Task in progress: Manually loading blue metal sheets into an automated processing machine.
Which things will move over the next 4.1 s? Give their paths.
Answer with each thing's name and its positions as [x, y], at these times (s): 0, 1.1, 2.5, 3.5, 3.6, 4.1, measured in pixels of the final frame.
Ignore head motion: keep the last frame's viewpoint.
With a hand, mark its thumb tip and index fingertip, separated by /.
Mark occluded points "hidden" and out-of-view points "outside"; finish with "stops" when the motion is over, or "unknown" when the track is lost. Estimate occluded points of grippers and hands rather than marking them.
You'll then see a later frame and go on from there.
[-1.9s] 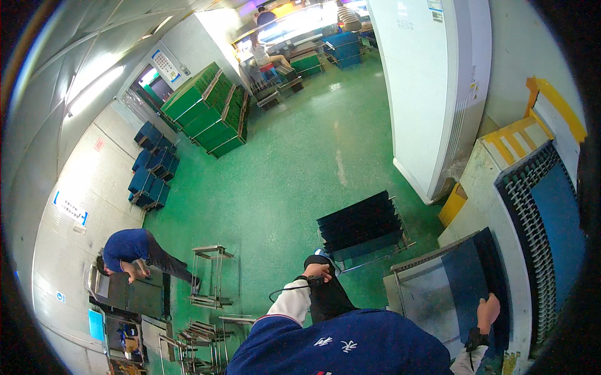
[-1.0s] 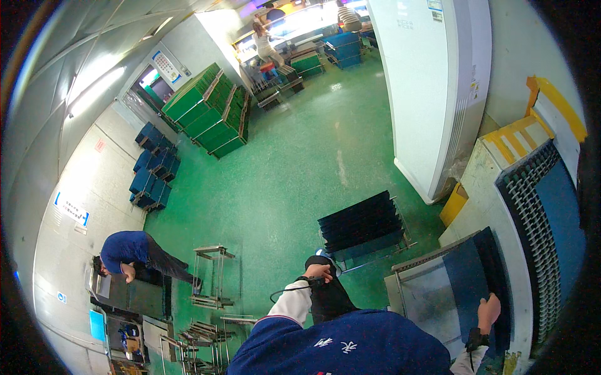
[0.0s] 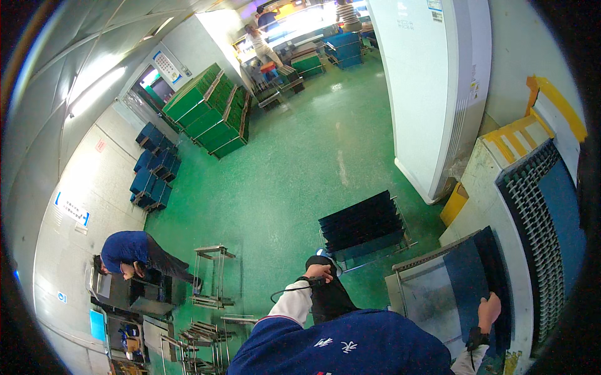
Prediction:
blue metal sheet: [467, 288] [469, 284] [471, 288] [468, 287] [472, 287] [494, 289]
right hand: [484, 301]/[493, 294] [486, 298]/[495, 290] [486, 297]/[495, 291] [484, 301]/[491, 295] [489, 301]/[497, 295] [527, 308]/[538, 298]

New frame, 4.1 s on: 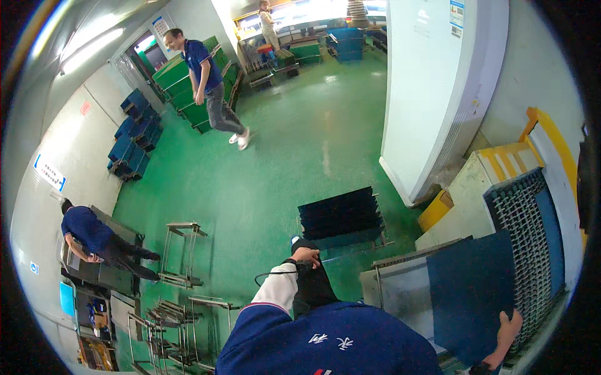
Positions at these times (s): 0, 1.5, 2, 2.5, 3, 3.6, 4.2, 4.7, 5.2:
blue metal sheet: [471, 295] [525, 268] [529, 260] [534, 257] [535, 247] [534, 251] [530, 245] stops
left hand: [319, 250]/[317, 259] [309, 248]/[308, 257] [309, 251]/[307, 258] [304, 253]/[304, 261] [308, 261]/[308, 265] [314, 255]/[313, 263] [315, 254]/[314, 262] [316, 260]/[313, 263] [305, 257]/[305, 264]
right hand: [502, 317]/[514, 310] [511, 302]/[508, 300] [510, 291]/[503, 287] [508, 276]/[519, 271] [515, 270]/[525, 264] [511, 277]/[518, 271] [466, 307]/[474, 299] [468, 304]/[475, 296] [463, 299]/[468, 298]

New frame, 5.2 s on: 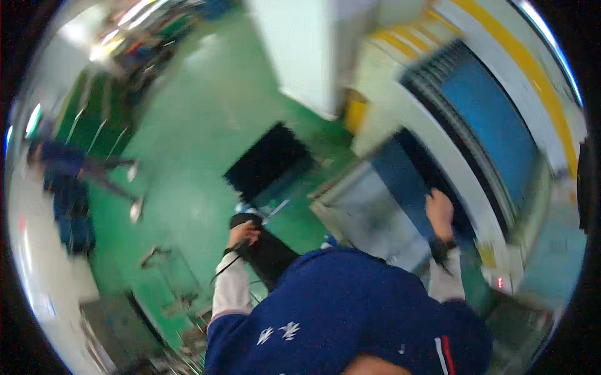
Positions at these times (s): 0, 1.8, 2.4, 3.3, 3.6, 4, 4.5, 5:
blue metal sheet: [408, 187] [410, 175] [406, 174] [410, 175] [408, 173] [400, 167] [402, 161] [403, 159]
left hand: [248, 220]/[253, 226] [260, 220]/[261, 226] [258, 223]/[263, 230] [258, 222]/[263, 229] [258, 222]/[261, 229] [260, 222]/[264, 228] [259, 230]/[264, 237] [260, 229]/[264, 236]
right hand: [429, 197]/[435, 194] [435, 194]/[444, 187] [436, 193]/[446, 190] [435, 189]/[442, 180] [433, 189]/[442, 182] [433, 192]/[441, 182] [435, 183]/[442, 177] [435, 182]/[444, 172]

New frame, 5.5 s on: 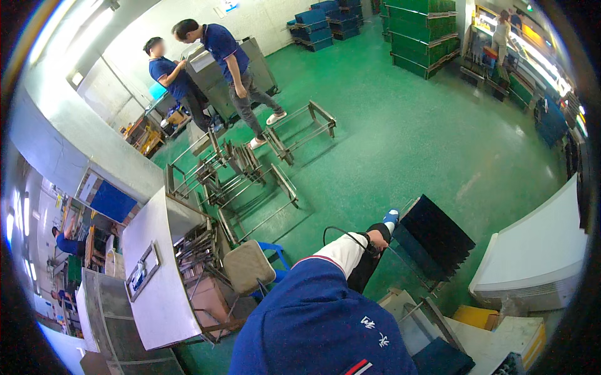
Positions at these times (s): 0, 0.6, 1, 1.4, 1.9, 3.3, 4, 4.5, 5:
blue metal sheet: [438, 362] [438, 360] [440, 361] [436, 363] [439, 362] outside hidden hidden hidden
left hand: [386, 246]/[379, 249] [387, 246]/[380, 249] [388, 248]/[381, 252] [397, 247]/[389, 252] [401, 250]/[393, 256] [399, 243]/[398, 245] [403, 231]/[395, 236] stops

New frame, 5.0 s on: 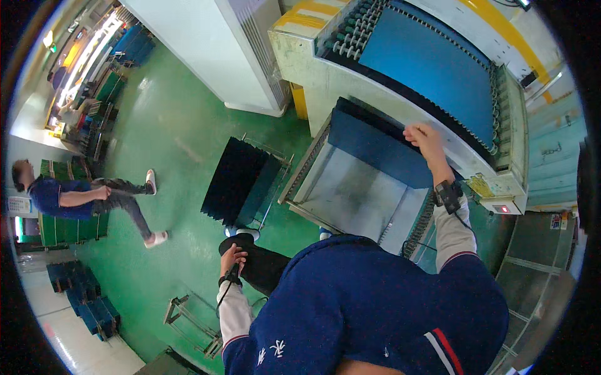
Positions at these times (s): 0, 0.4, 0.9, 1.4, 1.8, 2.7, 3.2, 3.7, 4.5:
right hand: [412, 128]/[408, 129] [399, 148]/[402, 143] [397, 150]/[402, 140] stops

